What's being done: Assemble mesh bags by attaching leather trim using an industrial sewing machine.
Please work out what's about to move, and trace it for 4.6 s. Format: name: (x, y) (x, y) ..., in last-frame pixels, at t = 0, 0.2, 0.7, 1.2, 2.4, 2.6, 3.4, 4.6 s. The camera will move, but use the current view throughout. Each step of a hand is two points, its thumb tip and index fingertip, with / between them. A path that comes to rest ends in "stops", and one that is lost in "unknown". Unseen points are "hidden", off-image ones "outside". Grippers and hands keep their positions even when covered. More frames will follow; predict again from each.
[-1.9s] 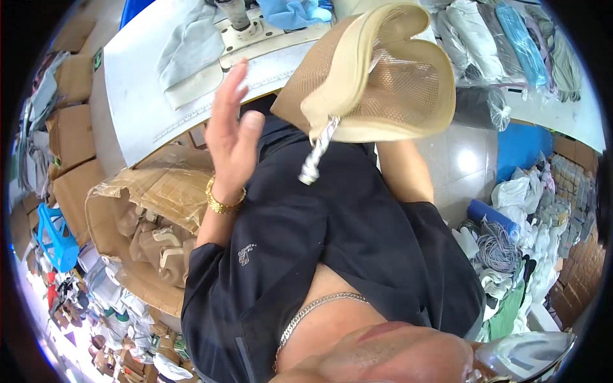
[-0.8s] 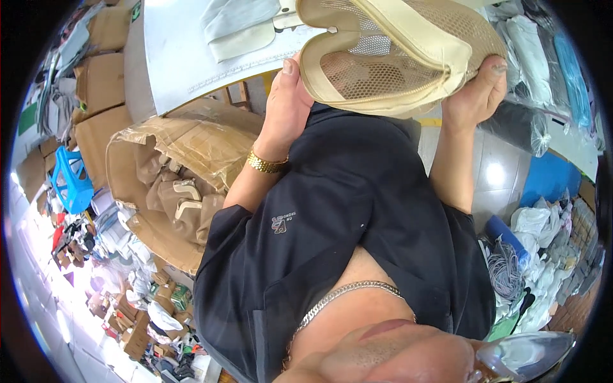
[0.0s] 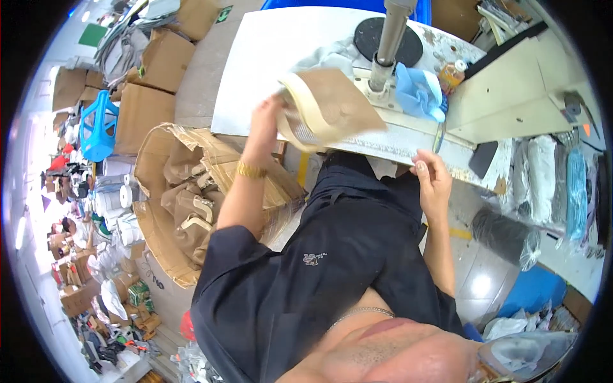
tan mesh bag with cream leather trim: (328, 107) (298, 12) hidden hidden hidden hidden hidden hidden
tan mesh bag with cream leather trim: (184, 203) (184, 203) (184, 203) (195, 237) (194, 216) (180, 217) (373, 163) (382, 163)
left hand: (282, 103)/(288, 96) (272, 38)/(265, 28) (222, 150)/(222, 142) (197, 230)/(195, 226) (194, 232)/(193, 232) (172, 227)/(152, 224) (331, 149)/(351, 142) (366, 163)/(363, 155)
right hand: (420, 161)/(418, 152) (409, 161)/(408, 153) (400, 149)/(398, 143) (388, 142)/(385, 136) (389, 163)/(388, 157) (379, 167)/(376, 162) (404, 169)/(410, 150) (422, 156)/(414, 148)

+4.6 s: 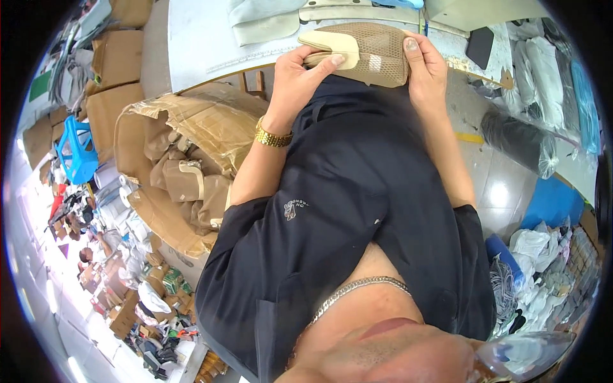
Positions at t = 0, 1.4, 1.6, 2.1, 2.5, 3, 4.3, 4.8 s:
tan mesh bag with cream leather trim: (358, 54) (367, 73) (368, 73) (362, 56) (363, 59) (360, 58) (362, 59) (357, 49)
left hand: (340, 59)/(336, 55) (316, 53)/(345, 44) (317, 53)/(344, 45) (343, 58)/(345, 46) (345, 60)/(346, 49) (343, 63)/(346, 52) (335, 61)/(339, 50) (341, 57)/(340, 46)
right hand: (407, 40)/(395, 35) (365, 53)/(371, 19) (365, 55)/(371, 17) (384, 44)/(383, 23) (386, 46)/(385, 27) (381, 49)/(382, 28) (382, 50)/(380, 28) (398, 44)/(406, 21)

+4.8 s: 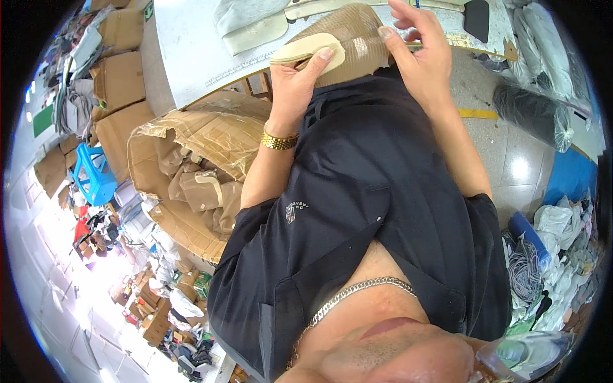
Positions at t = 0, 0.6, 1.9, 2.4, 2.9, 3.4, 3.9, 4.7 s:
tan mesh bag with cream leather trim: (337, 46) (323, 33) (332, 38) (332, 39) (337, 42) (337, 45) (347, 60) (349, 71)
left hand: (330, 52)/(329, 42) (322, 46)/(319, 36) (281, 45)/(310, 38) (320, 49)/(323, 37) (325, 56)/(326, 42) (325, 60)/(327, 47) (325, 62)/(340, 52) (335, 69)/(337, 50)
right hand: (387, 30)/(392, 4) (349, 64)/(342, 43) (353, 60)/(346, 45) (366, 53)/(361, 38) (357, 55)/(361, 38) (360, 52)/(364, 40) (367, 48)/(371, 32) (360, 68)/(352, 50)

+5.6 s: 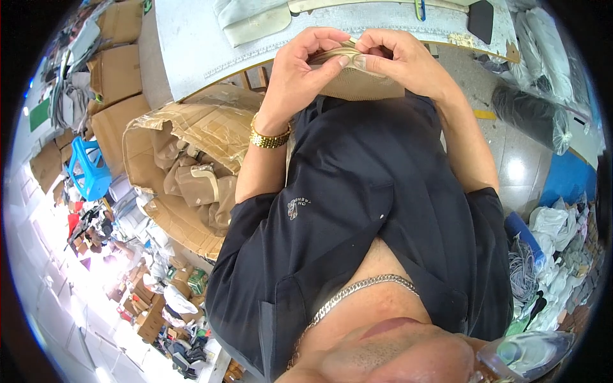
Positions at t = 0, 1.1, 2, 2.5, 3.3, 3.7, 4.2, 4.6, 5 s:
tan mesh bag with cream leather trim: (354, 77) (347, 49) (341, 49) (339, 44) (329, 51) (321, 50) (328, 50) (330, 60) (332, 60)
left hand: (345, 59)/(345, 39) (308, 44)/(318, 40) (340, 54)/(340, 44) (342, 56)/(343, 45) (348, 60)/(348, 50) (344, 57)/(343, 48) (342, 63)/(344, 55) (337, 57)/(341, 52) (337, 56)/(343, 54)
right hand: (360, 65)/(361, 59) (382, 38)/(383, 19) (357, 55)/(362, 45) (356, 56)/(365, 54) (361, 58)/(366, 52) (354, 58)/(358, 54) (354, 66)/(363, 63) (348, 68)/(365, 65) (348, 65)/(368, 68)

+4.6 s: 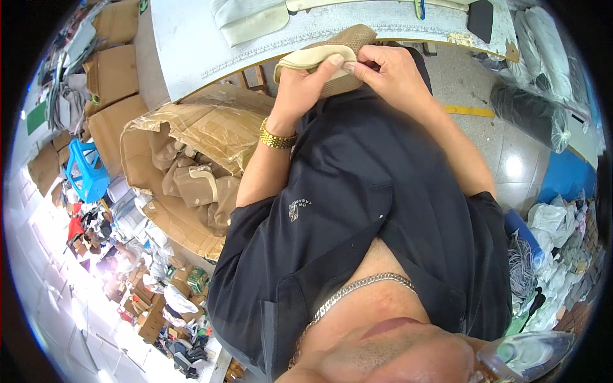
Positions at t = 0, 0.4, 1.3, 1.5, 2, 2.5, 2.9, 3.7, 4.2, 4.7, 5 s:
tan mesh bag with cream leather trim: (329, 59) (332, 60) (337, 56) (342, 48) (340, 49) (342, 53) (342, 63) (319, 36) outside (307, 7) outside
left hand: (336, 57)/(340, 52) (337, 56)/(342, 54) (335, 54)/(338, 51) (333, 62)/(336, 55) (334, 59)/(332, 52) (336, 60)/(336, 57) (345, 62)/(351, 52) (310, 32)/(313, 22) outside outside outside
right hand: (348, 68)/(365, 65) (348, 65)/(368, 68) (352, 56)/(368, 65) (368, 41)/(373, 55) (372, 41)/(373, 57) (370, 44)/(368, 60) (364, 54)/(363, 67) (379, 14)/(375, 3) outside outside unknown

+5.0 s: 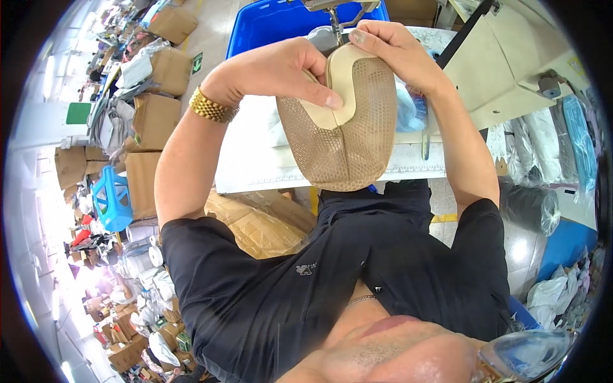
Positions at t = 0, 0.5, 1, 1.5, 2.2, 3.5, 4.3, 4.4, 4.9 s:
tan mesh bag with cream leather trim: (339, 117) (328, 90) (324, 78) (331, 65) (343, 60) (349, 55) (349, 55) (349, 56) (340, 55)
left hand: (337, 108)/(323, 100) (323, 64)/(307, 64) (324, 44)/(307, 57) (316, 26)/(317, 37) (322, 35)/(303, 37) (318, 26)/(299, 36) (319, 35)/(316, 27) (319, 37)/(315, 27) (317, 28)/(308, 19)
right hand: (350, 41)/(359, 54) (348, 20)/(350, 26) (331, 111)/(344, 97) (366, 75)/(357, 67) (385, 56)/(373, 50) (371, 32)/(375, 19) (367, 48)/(372, 24) (368, 49)/(373, 24) (372, 53)/(379, 32)

